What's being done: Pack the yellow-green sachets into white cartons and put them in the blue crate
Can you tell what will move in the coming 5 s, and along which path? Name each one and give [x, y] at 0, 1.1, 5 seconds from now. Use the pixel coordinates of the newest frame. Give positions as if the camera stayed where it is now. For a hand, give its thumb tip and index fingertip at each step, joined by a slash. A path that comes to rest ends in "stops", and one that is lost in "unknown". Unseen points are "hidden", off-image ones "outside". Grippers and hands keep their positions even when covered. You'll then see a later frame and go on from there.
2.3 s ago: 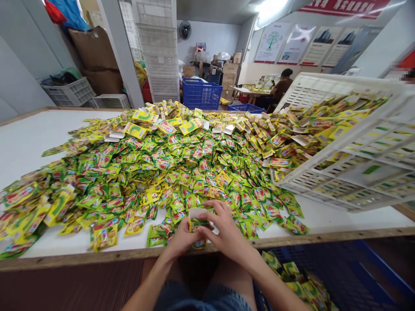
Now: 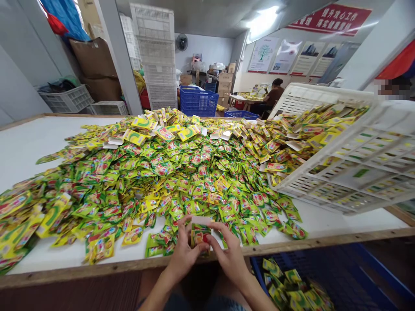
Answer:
left hand: [206, 243]/[194, 218] [198, 234]/[201, 232] [276, 195]/[282, 194]

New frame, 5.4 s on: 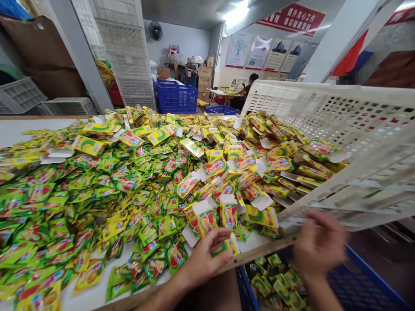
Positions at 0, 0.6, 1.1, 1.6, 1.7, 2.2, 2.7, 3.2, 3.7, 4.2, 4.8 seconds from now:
small yellow-green carton with white flaps: [206, 221] [180, 241] [100, 291] [94, 294] [101, 292] [127, 270] [127, 273] [125, 276] [143, 261] [158, 265] [166, 290]
bunch of yellow-green sachets: hidden hidden hidden [116, 222] [122, 226] [153, 235] [158, 241] [150, 232] [163, 238] [193, 231] [166, 258]
left hand: [235, 257]/[234, 235] [178, 259]/[171, 239] [104, 290]/[100, 268] [97, 293]/[96, 273] [102, 290]/[104, 270] [128, 275]/[132, 254] [128, 277]/[133, 258] [127, 278]/[134, 262] [148, 263]/[147, 242] [167, 271]/[167, 260] [179, 285]/[176, 279]
right hand: [320, 223]/[316, 209] [186, 254]/[187, 238] [119, 246]/[114, 231] [113, 225]/[107, 221] [123, 229]/[119, 219] [162, 237]/[155, 221] [162, 239]/[159, 231] [149, 215]/[150, 210] [159, 237]/[164, 230] [188, 228]/[187, 227] [174, 248]/[172, 251]

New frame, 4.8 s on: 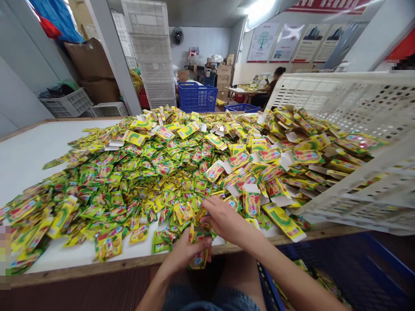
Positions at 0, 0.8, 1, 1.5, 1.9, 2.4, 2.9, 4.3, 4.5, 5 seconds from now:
small yellow-green carton with white flaps: [199, 248] [199, 250] [199, 246] [200, 234] [197, 232] [203, 233] [203, 236] [217, 244] hidden hidden
left hand: [213, 240]/[208, 239] [211, 241]/[206, 238] [210, 239]/[203, 233] [211, 234]/[209, 229] [204, 231]/[203, 222] [199, 235]/[193, 220] [198, 236]/[198, 227] [197, 246]/[195, 226] [193, 242]/[198, 238] [196, 241]/[194, 226]
right hand: [206, 216]/[205, 217] [201, 218]/[198, 218] [201, 225]/[200, 225] [203, 222]/[201, 220] [202, 233]/[197, 225] [214, 235]/[209, 229] [213, 233]/[210, 223] [233, 241]/[224, 237] [273, 231]/[270, 230] [226, 218]/[227, 203]

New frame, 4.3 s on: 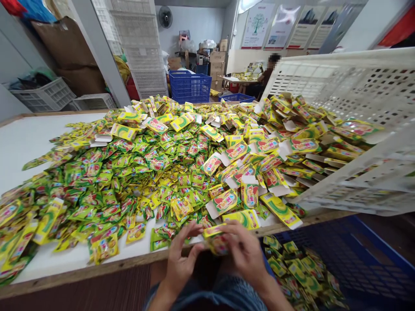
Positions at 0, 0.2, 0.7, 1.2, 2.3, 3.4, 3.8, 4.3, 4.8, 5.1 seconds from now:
small yellow-green carton with white flaps: [224, 201] [224, 201] [224, 200] [156, 233] [158, 247] [186, 265] [194, 252] [189, 238] [187, 241] [186, 243]
bunch of yellow-green sachets: hidden hidden hidden [209, 222] [186, 212] [187, 223] [194, 222] hidden hidden hidden
left hand: [197, 241]/[194, 222] [192, 237]/[197, 233] [195, 236]/[192, 222] [161, 220]/[159, 207] [178, 225]/[176, 220] [207, 244]/[200, 233] [212, 238]/[206, 221] [198, 229]/[186, 214] [189, 235]/[190, 232] [190, 239]/[193, 234]
right hand: [233, 234]/[224, 231] [272, 221]/[269, 220] [225, 211]/[226, 195] [213, 224]/[205, 221] [190, 212]/[185, 207] [190, 224]/[190, 223] [201, 219]/[199, 217] [202, 229]/[199, 219] [200, 229]/[195, 225] [197, 236]/[192, 230]

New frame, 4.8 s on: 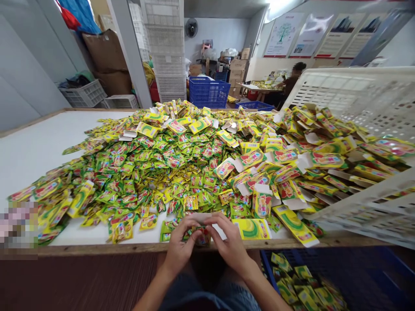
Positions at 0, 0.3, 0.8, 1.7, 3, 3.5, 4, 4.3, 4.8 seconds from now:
small yellow-green carton with white flaps: [252, 229] [252, 229] [252, 229] [234, 230] [192, 220] [189, 222] [184, 224] [193, 229] [200, 242]
bunch of yellow-green sachets: hidden hidden hidden hidden [205, 200] [205, 200] [208, 199] [211, 209] [209, 212]
left hand: [199, 233]/[199, 230] [200, 235]/[203, 231] [198, 231]/[202, 227] [223, 248]/[224, 220] [202, 215]/[199, 207] unknown
right hand: [210, 228]/[206, 223] [207, 234]/[202, 227] [209, 231]/[203, 228] [244, 232]/[245, 223] [206, 200]/[208, 199] [202, 201]/[207, 195] [205, 199]/[206, 199] [209, 205]/[208, 203] [210, 214]/[208, 206]

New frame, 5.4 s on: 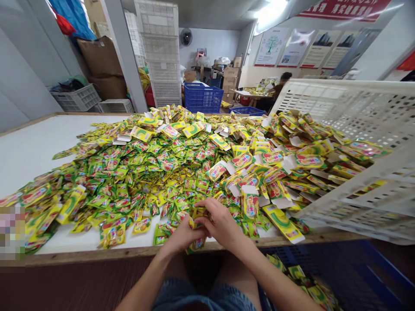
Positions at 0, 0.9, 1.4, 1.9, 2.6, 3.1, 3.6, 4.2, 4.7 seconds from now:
small yellow-green carton with white flaps: [196, 235] [201, 226] [203, 227] [203, 231] [205, 233] [204, 232] [204, 232] [207, 232] hidden
left hand: [208, 234]/[209, 229] [209, 231]/[208, 215] [203, 226]/[193, 210] [199, 227]/[198, 216] [201, 229]/[203, 227] [201, 230]/[205, 228] [200, 223]/[202, 223] [200, 238]/[201, 224] [202, 231]/[204, 226]
right hand: [199, 218]/[195, 211] [201, 231]/[201, 230] [215, 225]/[213, 221] [212, 226]/[209, 216] [212, 230]/[207, 226] [211, 230]/[207, 227] [210, 223]/[207, 225] [223, 235]/[215, 230] [255, 216]/[266, 210]

